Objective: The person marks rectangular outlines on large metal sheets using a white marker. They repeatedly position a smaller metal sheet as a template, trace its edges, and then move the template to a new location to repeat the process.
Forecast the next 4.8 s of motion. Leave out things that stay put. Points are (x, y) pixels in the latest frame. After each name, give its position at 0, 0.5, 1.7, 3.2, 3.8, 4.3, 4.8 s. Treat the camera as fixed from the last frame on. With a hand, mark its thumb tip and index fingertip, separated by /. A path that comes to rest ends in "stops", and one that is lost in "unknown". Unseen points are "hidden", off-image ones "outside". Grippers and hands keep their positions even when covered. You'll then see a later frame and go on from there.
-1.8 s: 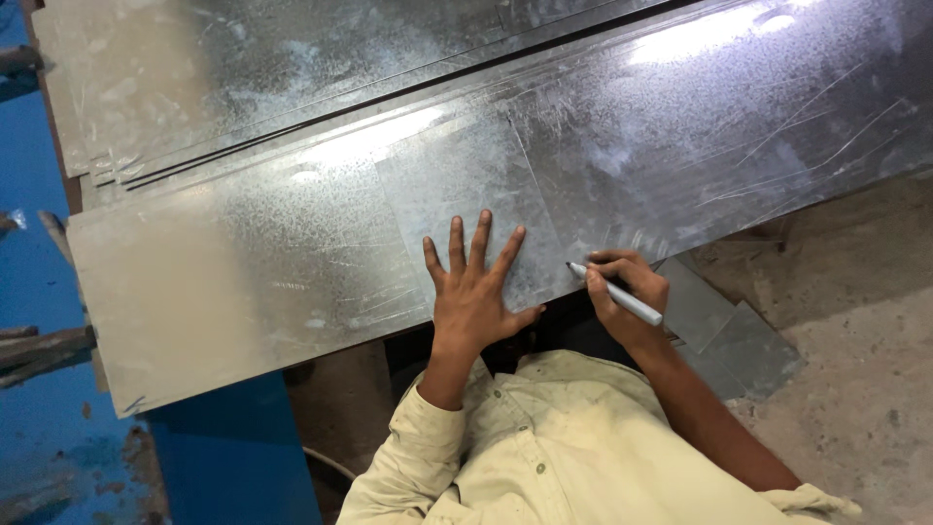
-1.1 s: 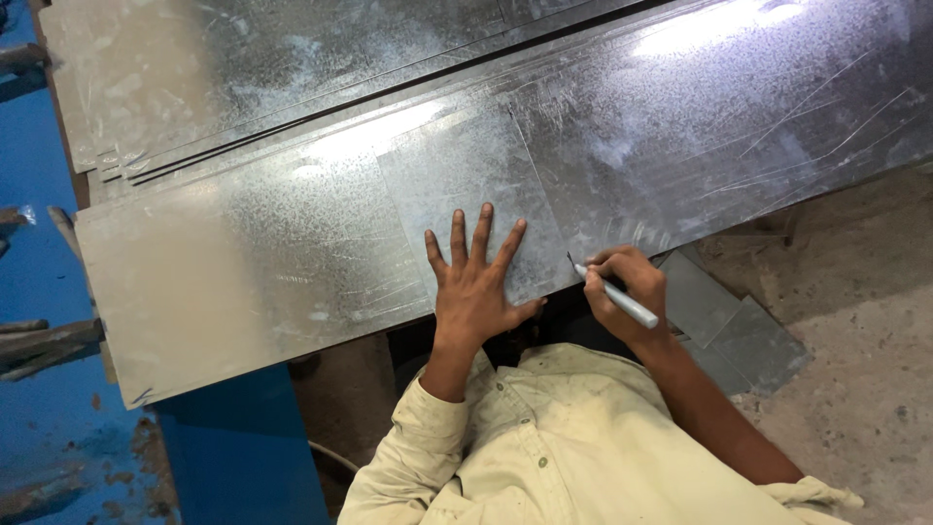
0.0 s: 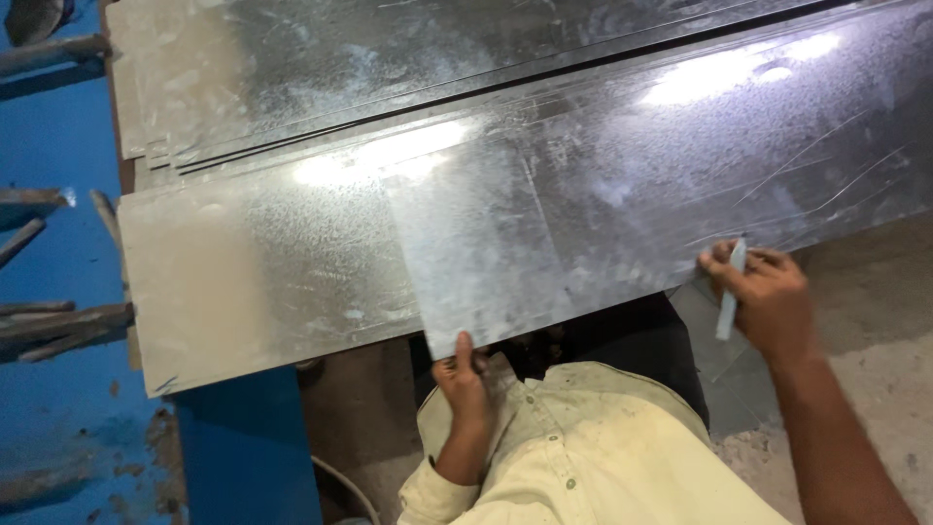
white marker pen: (732, 287) (652, 297) (595, 322) (616, 292) (616, 292) (657, 290) (652, 290)
small rectangular metal template: (478, 245) (406, 254) (517, 210) (519, 211) (518, 208) (532, 210) (523, 208)
long galvanized metal sheet: (685, 175) (616, 189) (683, 159) stops
left hand: (463, 335)/(476, 357) (360, 373)/(364, 384) (486, 342)/(457, 267) (479, 331)/(453, 265) (477, 330)/(455, 262) (490, 328)/(467, 267) (484, 327)/(472, 285)
right hand: (712, 273)/(703, 258) (618, 299)/(626, 277) (568, 330)/(565, 299) (571, 303)/(593, 280) (569, 301)/(593, 279) (624, 294)/(625, 271) (618, 292)/(620, 273)

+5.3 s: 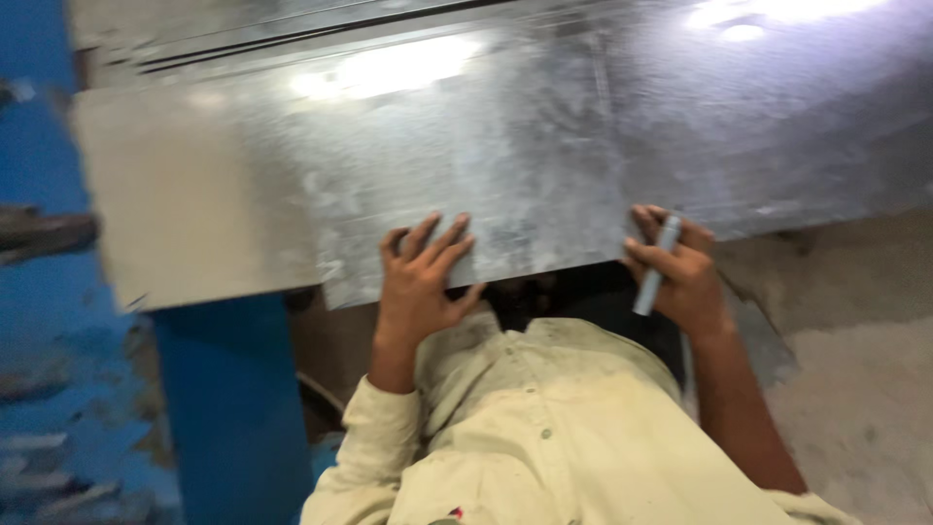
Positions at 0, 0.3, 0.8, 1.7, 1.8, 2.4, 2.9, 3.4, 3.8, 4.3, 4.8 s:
white marker pen: (657, 264) (657, 262) (652, 263) (687, 65) (686, 80) (664, 86) (659, 74) (660, 86) (678, 9) (678, 12) (670, 72)
small rectangular metal template: (536, 157) (536, 157) (533, 155) (555, 159) stops
left hand: (481, 280)/(470, 238) (477, 280)/(468, 237) (476, 280)/(467, 237) (571, 222)/(598, 98) (569, 222)/(597, 106) (567, 219)/(597, 106) (565, 217)/(596, 106) (557, 210)/(594, 108) (549, 200)/(594, 110) (545, 200)/(593, 109) (558, 207)/(592, 105)
right hand: (626, 258)/(629, 240) (621, 257)/(625, 241) (618, 257)/(622, 243) (646, 42)/(660, 65) (650, 54)/(667, 77) (642, 62)/(660, 82) (635, 51)/(649, 69) (634, 66)/(645, 68) (638, 8)/(645, 37) (639, 8)/(642, 33) (637, 55)/(640, 58)

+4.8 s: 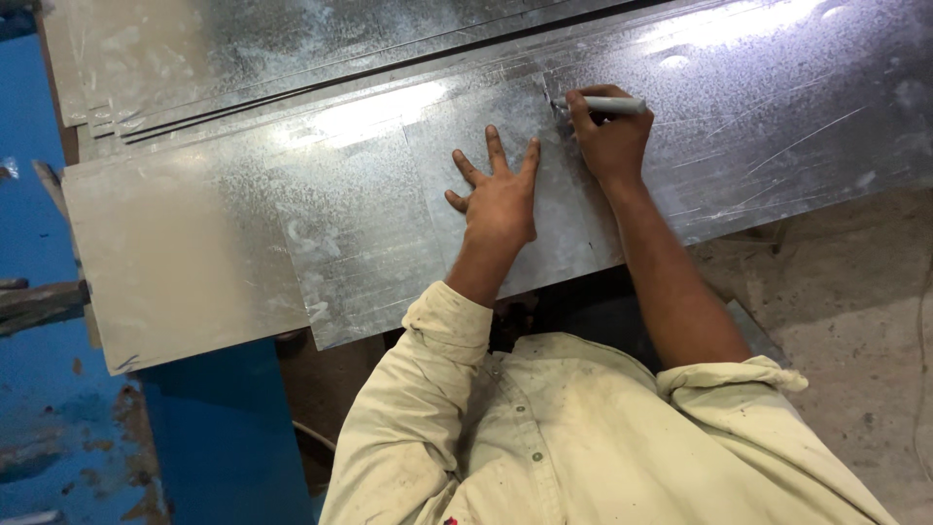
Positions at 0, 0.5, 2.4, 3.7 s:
white marker pen: (602, 105) (647, 222) (741, 250) (592, 272)
small rectangular metal template: (507, 187) (507, 187) (507, 187) (379, 226)
long galvanized metal sheet: (649, 140) (649, 140) (586, 164) (493, 180)
left hand: (521, 234)/(539, 140) (527, 234)/(534, 145) (401, 320)/(426, 327) (359, 263)/(327, 263)
right hand: (571, 93)/(574, 95) (614, 207)/(619, 207) (716, 219)/(714, 203) (546, 286)/(563, 257)

